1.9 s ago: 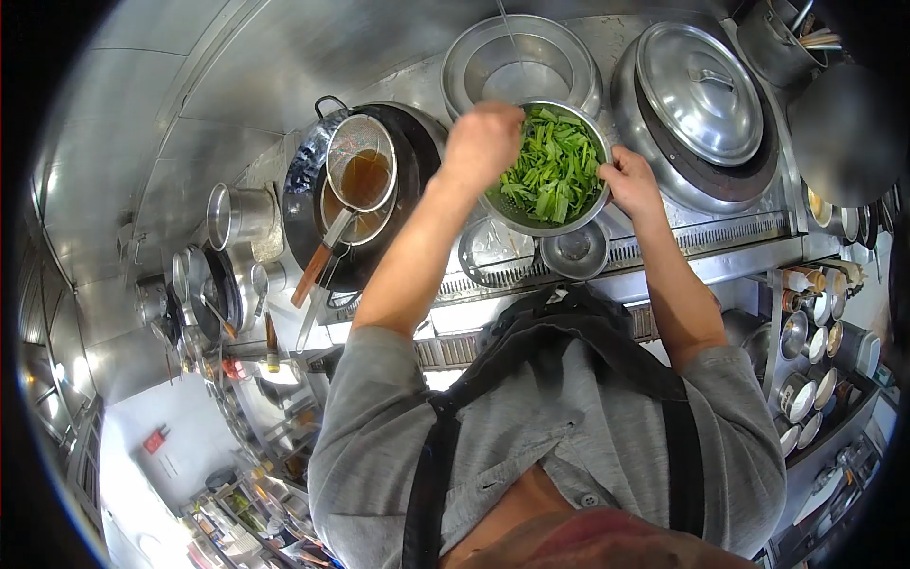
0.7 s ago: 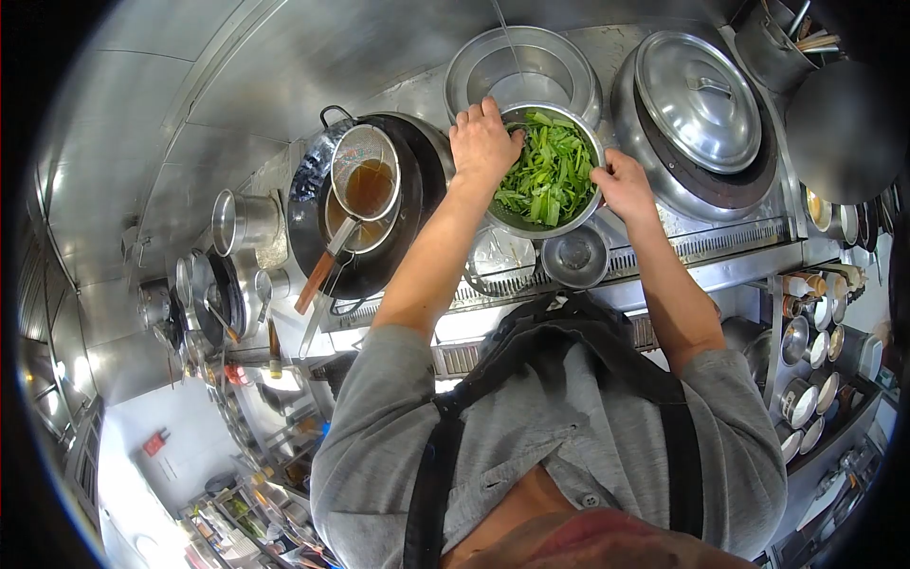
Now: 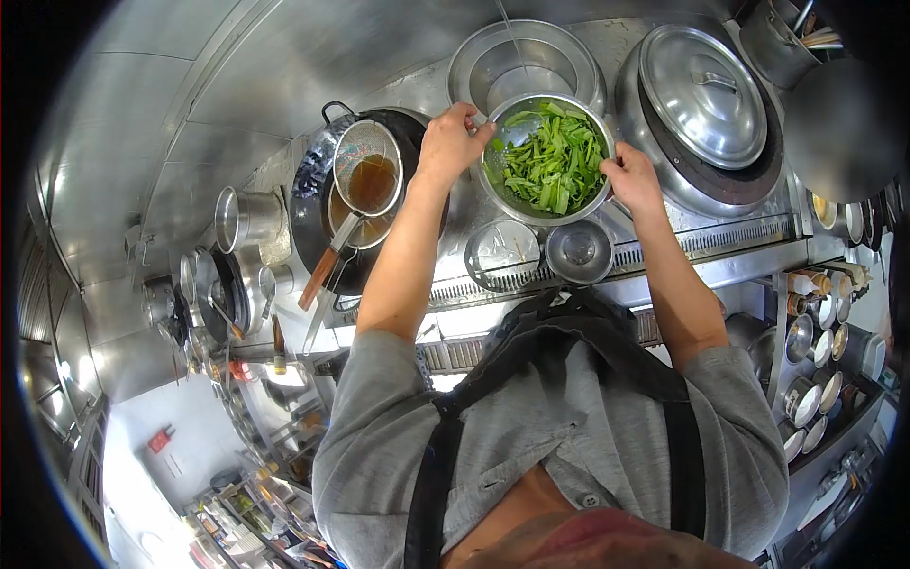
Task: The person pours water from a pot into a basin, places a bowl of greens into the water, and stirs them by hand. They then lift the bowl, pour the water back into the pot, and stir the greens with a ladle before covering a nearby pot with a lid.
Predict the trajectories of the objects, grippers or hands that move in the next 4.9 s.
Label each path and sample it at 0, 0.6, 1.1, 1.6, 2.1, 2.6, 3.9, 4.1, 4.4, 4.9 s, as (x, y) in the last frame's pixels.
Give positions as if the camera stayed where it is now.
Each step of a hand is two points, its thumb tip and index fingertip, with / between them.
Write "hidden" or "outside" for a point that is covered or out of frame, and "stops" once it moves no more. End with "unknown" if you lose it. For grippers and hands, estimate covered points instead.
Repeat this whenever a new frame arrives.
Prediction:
steel bowl of chopped greens: (547, 159) (559, 169) (643, 214) (617, 230) (651, 231) (646, 204) (534, 91) stops
left hand: (490, 128)/(471, 107) (504, 136)/(494, 131) (552, 243)/(559, 235) (573, 181)/(567, 172) (502, 252)/(502, 251) (542, 220)/(542, 216) (500, 83)/(492, 80) (477, 65)/(471, 60) (493, 144)/(490, 142) (546, 223)/(548, 217)
right hand: (607, 159)/(608, 159) (614, 169)/(619, 172) (689, 207)/(695, 209) (665, 217)/(668, 212) (693, 238)/(694, 243) (692, 216)/(690, 218) (672, 236)/(670, 243) (672, 234)/(671, 241) (656, 241)/(662, 251) (604, 243)/(610, 249)

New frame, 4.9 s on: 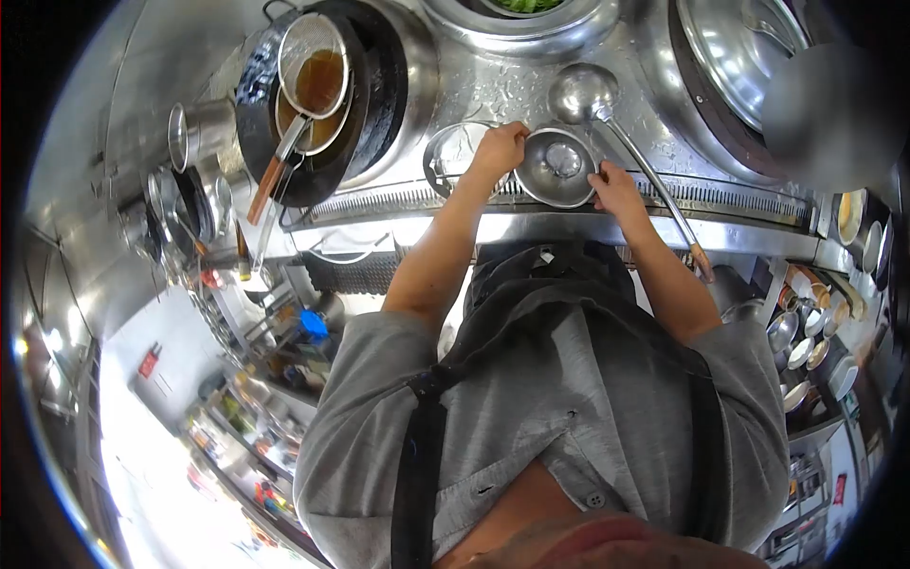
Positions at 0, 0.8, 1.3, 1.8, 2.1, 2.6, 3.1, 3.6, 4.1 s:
small empty steel bowl: (556, 166) (348, 350) (377, 415) (363, 407) (354, 449) (376, 474) (385, 470) stops
left hand: (522, 134)/(526, 127) (335, 368)/(326, 359) (387, 423)/(384, 419) (466, 401)/(471, 398) (504, 372)/(512, 368) (493, 420)/(495, 415) (464, 461)/(470, 462) (417, 485)/(414, 482) (419, 511)/(407, 507)
right hand: (590, 171)/(597, 179) (365, 320)/(366, 312) (365, 399)/(366, 397) (351, 401)/(355, 399) (346, 445)/(347, 442) (372, 474)/(373, 470) (394, 474)/(395, 472) (403, 494)/(398, 491) (401, 497)/(408, 495)

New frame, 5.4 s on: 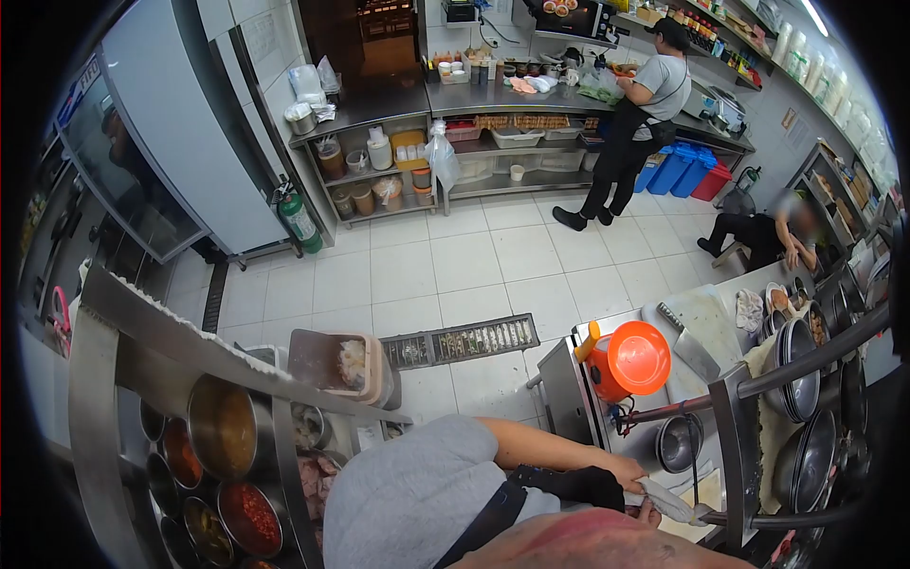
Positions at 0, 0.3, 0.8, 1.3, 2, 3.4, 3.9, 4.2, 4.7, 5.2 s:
grey cloth towel: (668, 502) (673, 499) (630, 508) (635, 463) hidden hidden hidden hidden hidden hidden
left hand: (639, 489)/(639, 482) (643, 480)/(645, 473) (626, 499)/(625, 491) (581, 546)/(583, 537) outside outside outside outside outside outside
right hand: (653, 492)/(641, 495) (657, 485)/(649, 485) (624, 532)/(623, 529) outside outside unknown

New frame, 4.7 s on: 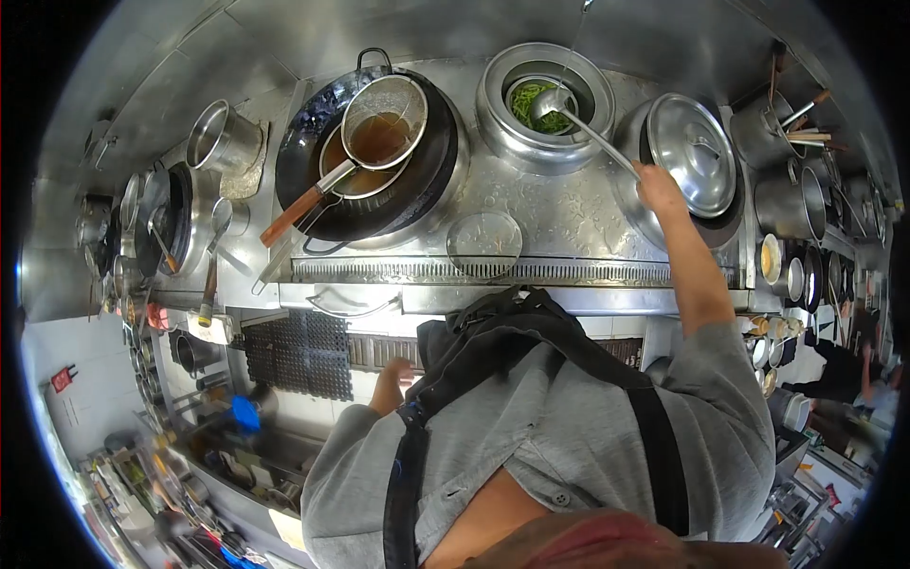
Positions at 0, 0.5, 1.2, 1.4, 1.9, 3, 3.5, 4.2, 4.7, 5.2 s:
long steel ladle with wooden handle: (599, 141) (598, 135) (601, 125) (592, 141) (603, 146) (599, 163) (604, 164) (611, 157) (618, 163) (571, 152)
left hand: (411, 364)/(412, 360) (412, 333)/(415, 336) (410, 324)/(414, 328) (411, 336)/(414, 339) (409, 352)/(413, 348) (445, 269)/(443, 267) (441, 268)/(440, 266) (436, 273)/(434, 272) (414, 293)/(412, 291) (408, 356)/(409, 358)
right hand: (645, 180)/(636, 162) (639, 167)/(632, 161) (644, 174)/(638, 161) (630, 184)/(626, 168) (599, 184)/(597, 183) (581, 186)/(572, 189) (582, 188)/(574, 195) (592, 182)/(583, 190) (609, 195)/(598, 192) (596, 166)/(572, 170)

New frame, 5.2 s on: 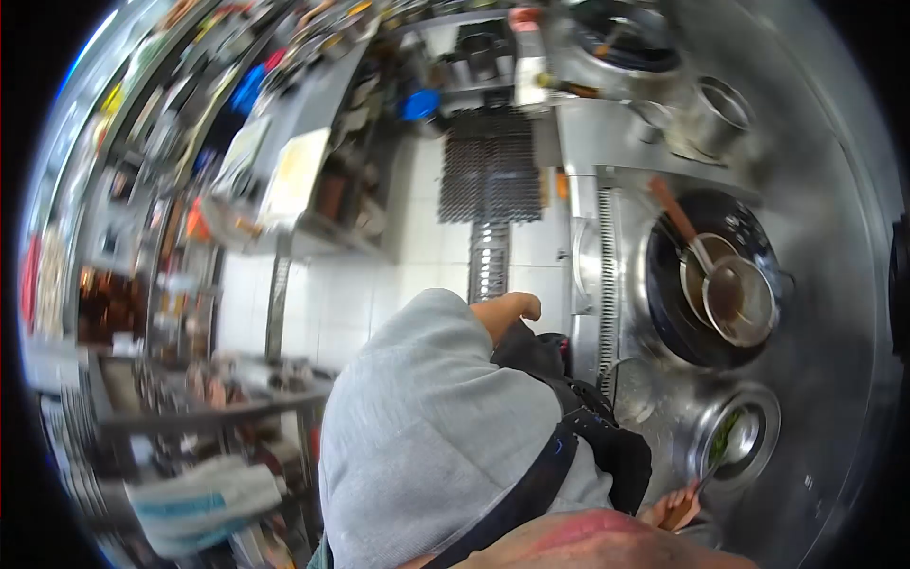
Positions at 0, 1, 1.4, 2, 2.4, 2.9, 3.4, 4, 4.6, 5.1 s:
long steel ladle with wooden handle: (710, 474) (712, 469) (711, 476) (708, 482) (710, 483) (709, 485) (708, 501) (719, 551) outside (709, 521)
left hand: (529, 315)/(524, 315) (467, 343)/(467, 337) (444, 347)/(441, 350) (458, 347)/(457, 345) (463, 351)/(460, 352) (452, 352)/(449, 353) (481, 347)/(484, 349) (508, 343)/(508, 343) (517, 351)/(518, 350) (507, 354)/(509, 352)
right hand: (695, 492)/(693, 474) (699, 494)/(700, 473) (699, 498)/(699, 477) (695, 503)/(696, 484) (698, 506)/(699, 485) (692, 507)/(692, 490) (689, 519)/(691, 504) (701, 565)/(703, 552) outside (679, 543)/(686, 530)

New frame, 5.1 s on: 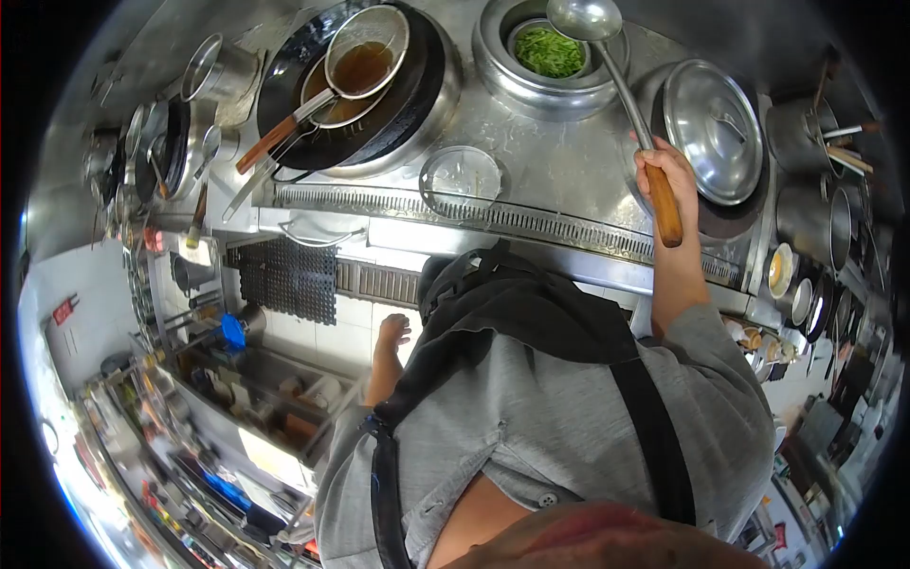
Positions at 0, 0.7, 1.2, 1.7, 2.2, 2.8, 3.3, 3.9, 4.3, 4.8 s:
long steel ladle with wooden handle: (626, 97) (639, 156) (661, 158) (612, 92) (617, 88) (616, 82) (630, 63) (606, 69) stops
left hand: (407, 314)/(408, 310) (411, 314)/(413, 309) (404, 298)/(404, 294) (402, 336)/(404, 335) (410, 327)/(412, 325) (406, 307)/(407, 303) (408, 295)/(409, 292) (405, 290)/(403, 286) (407, 294)/(407, 291) (408, 300)/(409, 295)
right hand: (651, 148)/(636, 132) (655, 248)/(655, 213) (666, 267)/(677, 232) (635, 152)/(635, 123) (668, 157)/(656, 122) (687, 142)/(668, 111) (704, 124)/(683, 91) (669, 123)/(652, 99) (662, 122)/(649, 95) (659, 127)/(646, 100)

